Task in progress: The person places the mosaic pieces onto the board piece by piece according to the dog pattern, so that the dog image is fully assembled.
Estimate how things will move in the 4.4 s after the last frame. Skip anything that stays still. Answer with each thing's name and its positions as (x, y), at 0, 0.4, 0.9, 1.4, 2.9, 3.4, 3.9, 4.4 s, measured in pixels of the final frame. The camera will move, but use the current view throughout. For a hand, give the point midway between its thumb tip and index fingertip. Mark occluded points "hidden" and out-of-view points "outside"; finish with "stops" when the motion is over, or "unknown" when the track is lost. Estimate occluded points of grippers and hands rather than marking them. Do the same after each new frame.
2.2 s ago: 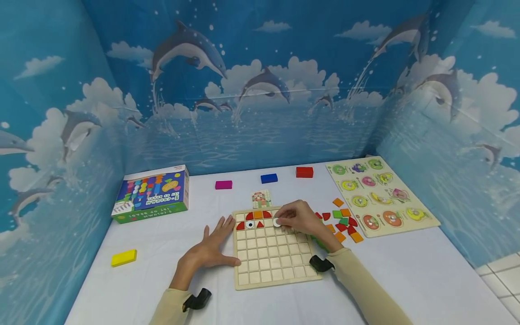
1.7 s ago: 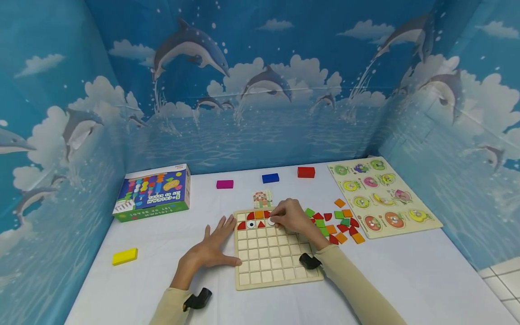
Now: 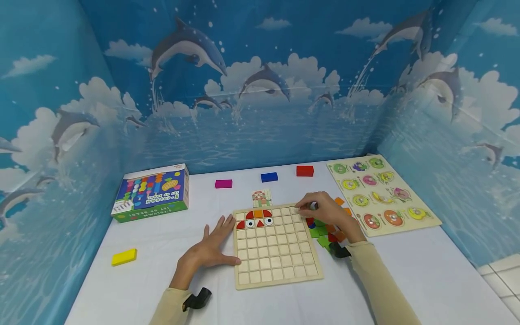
red quarter-circle tile: (317, 215) (317, 215) (317, 216) (308, 212) (281, 217) stops
right hand: (306, 212) (324, 213) (325, 215) (314, 208) (288, 216) stops

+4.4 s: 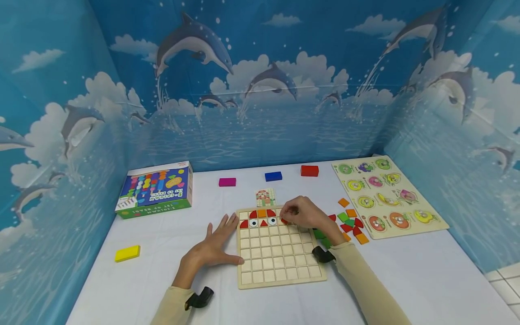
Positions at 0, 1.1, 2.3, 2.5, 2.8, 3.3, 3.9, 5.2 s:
light green square tile: (313, 212) (313, 212) (313, 212) (313, 212) (313, 212) (313, 212) (314, 212) (253, 232)
right hand: (290, 218) (288, 220) (268, 212) (266, 213) (272, 210) (325, 211) (322, 216) (261, 230)

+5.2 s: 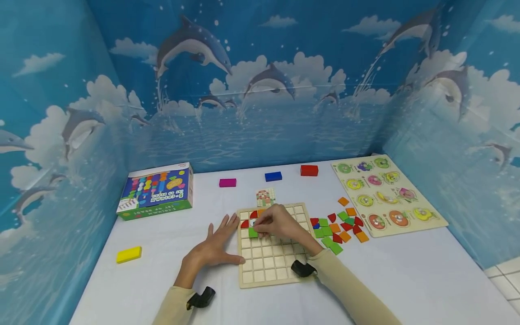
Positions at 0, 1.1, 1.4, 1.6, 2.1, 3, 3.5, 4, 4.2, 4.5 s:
red quarter-circle tile: (314, 221) (314, 221) (314, 221) (314, 221) (314, 221) (311, 215) (280, 232) (256, 232) stops
right hand: (262, 230) (254, 231) (258, 228) (280, 223) (320, 219) (315, 215) (284, 228) (263, 228) stops

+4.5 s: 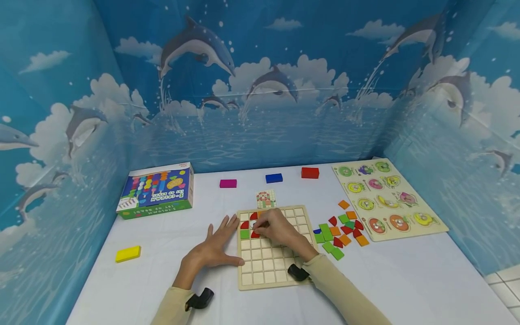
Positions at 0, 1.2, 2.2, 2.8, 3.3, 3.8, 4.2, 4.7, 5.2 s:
red quarter-circle tile: (332, 220) (332, 220) (331, 220) (327, 213) (328, 213) (302, 216) (282, 233) (275, 233) (274, 233)
right hand: (261, 231) (274, 221) (341, 222) (336, 213) (333, 215) (303, 219) (284, 226) (278, 228) (275, 225)

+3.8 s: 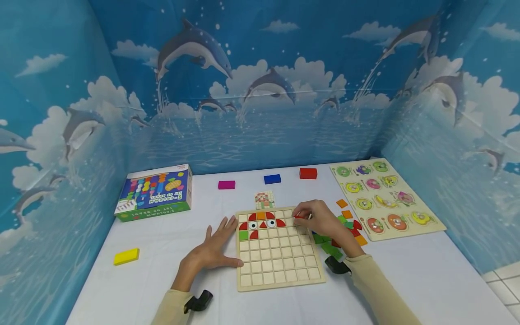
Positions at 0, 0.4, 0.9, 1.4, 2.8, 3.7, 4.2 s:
red quarter-circle tile: (300, 217) (280, 234) (274, 234) stops
right hand: (301, 220) (282, 227) (276, 229) (273, 226) (309, 212) (346, 219) (345, 220)

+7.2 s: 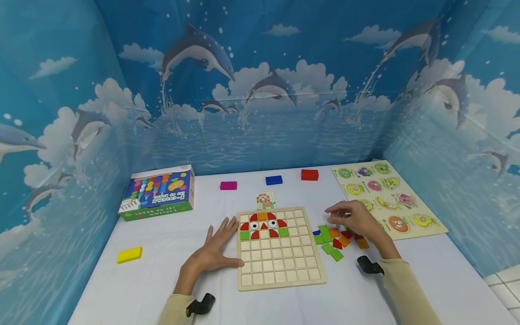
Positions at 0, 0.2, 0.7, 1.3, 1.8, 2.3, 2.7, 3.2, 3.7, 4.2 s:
red quarter-circle tile: hidden hidden hidden (358, 226) (346, 224) (342, 222) (332, 224) (331, 223) (317, 220) (284, 235)
dark green quarter-circle tile: (351, 228) (351, 228) (351, 228) (351, 228) (341, 227) (341, 230) (343, 234) stops
right hand: (335, 216) (342, 218) (354, 220) (366, 227) (357, 226) (350, 224) (343, 223) (338, 226) (323, 226) (286, 240)

